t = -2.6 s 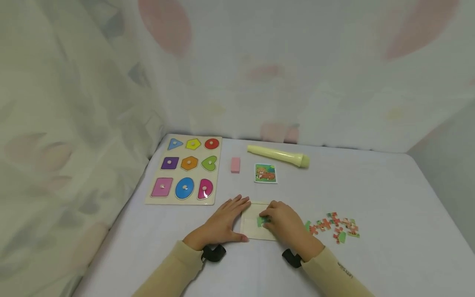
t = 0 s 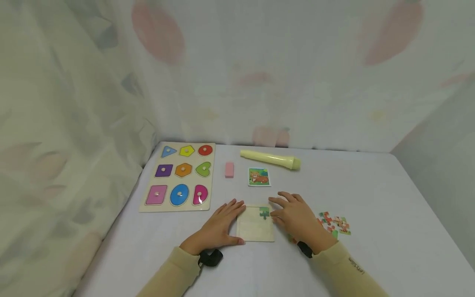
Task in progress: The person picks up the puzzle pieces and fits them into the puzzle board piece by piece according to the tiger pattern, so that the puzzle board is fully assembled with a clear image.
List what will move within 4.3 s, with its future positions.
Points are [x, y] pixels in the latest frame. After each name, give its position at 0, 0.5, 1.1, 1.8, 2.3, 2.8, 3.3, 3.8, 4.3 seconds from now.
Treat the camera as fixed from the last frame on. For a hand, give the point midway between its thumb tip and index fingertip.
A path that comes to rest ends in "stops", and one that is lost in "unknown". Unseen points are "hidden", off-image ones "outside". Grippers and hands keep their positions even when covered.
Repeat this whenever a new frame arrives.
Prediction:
orange jigsaw piece with blue-green edge: [325, 217] [302, 219] [273, 222] [263, 223] stops
green corner jigsaw piece with orange tab: [286, 219] [286, 219] [286, 219] [286, 219] [286, 219] [283, 216] [249, 213] stops

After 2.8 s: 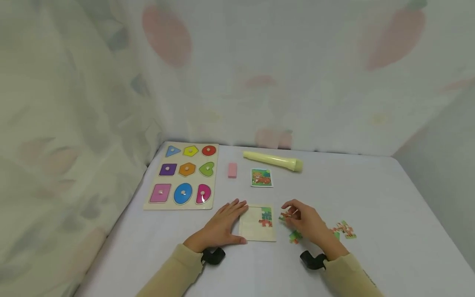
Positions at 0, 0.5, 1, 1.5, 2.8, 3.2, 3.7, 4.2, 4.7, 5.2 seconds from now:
green corner jigsaw piece with orange tab: [285, 216] [251, 212] [250, 218] [249, 215] stops
green edge jigsaw piece with orange patch: [295, 237] hidden hidden hidden [288, 234] [258, 210] stops
right hand: [279, 218] [248, 214] [250, 222] [248, 219] [285, 234] [254, 210] [253, 212] [252, 217] [287, 216] [290, 228]

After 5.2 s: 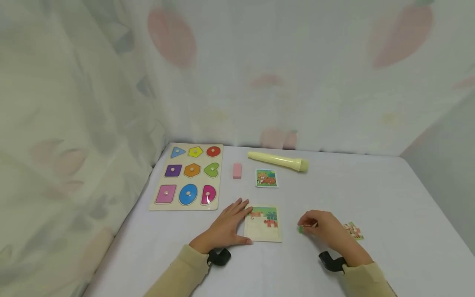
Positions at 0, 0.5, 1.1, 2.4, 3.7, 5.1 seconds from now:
green and orange corner jigsaw piece: [304, 228] [257, 219] [258, 227] [273, 231] stops
orange striped jigsaw piece: [325, 227] [325, 227] [325, 227] [325, 227] [325, 227] [275, 214]
right hand: [295, 228] [253, 221] [252, 224] [265, 234] [270, 234] [274, 218]

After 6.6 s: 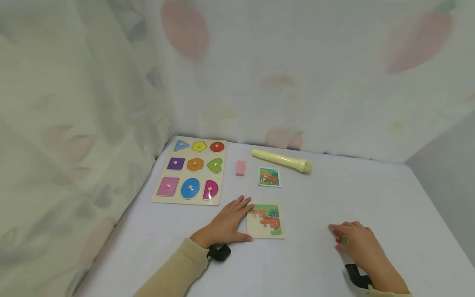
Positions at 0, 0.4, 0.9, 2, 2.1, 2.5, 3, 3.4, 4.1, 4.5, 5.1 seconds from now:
orange jigsaw piece with grassy edge: [342, 239] [346, 244] [350, 247] [264, 227] stops
tiger face jigsaw piece: [359, 238] [359, 238] [359, 238] [359, 238] [359, 238] [359, 238] [358, 238] [344, 236] [280, 216] [260, 215] [257, 219]
right hand: [327, 239] [337, 242] [340, 248] [262, 236] [262, 236] [263, 238] [347, 238] [335, 236] [277, 209] [257, 212] [253, 222]

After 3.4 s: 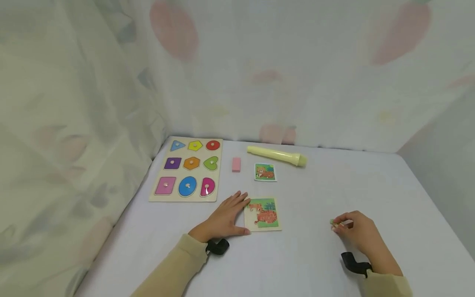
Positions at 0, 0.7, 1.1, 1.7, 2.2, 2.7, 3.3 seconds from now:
tiger face jigsaw piece: [338, 224] [276, 209] [256, 208] [254, 213] stops
light green tiger paw jigsaw piece: [338, 222] [338, 222] [338, 222] [338, 222] [338, 222] [314, 218] [287, 213]
right hand: [330, 226] [273, 202] [253, 206] [250, 216] [249, 216] [320, 225] [286, 213]

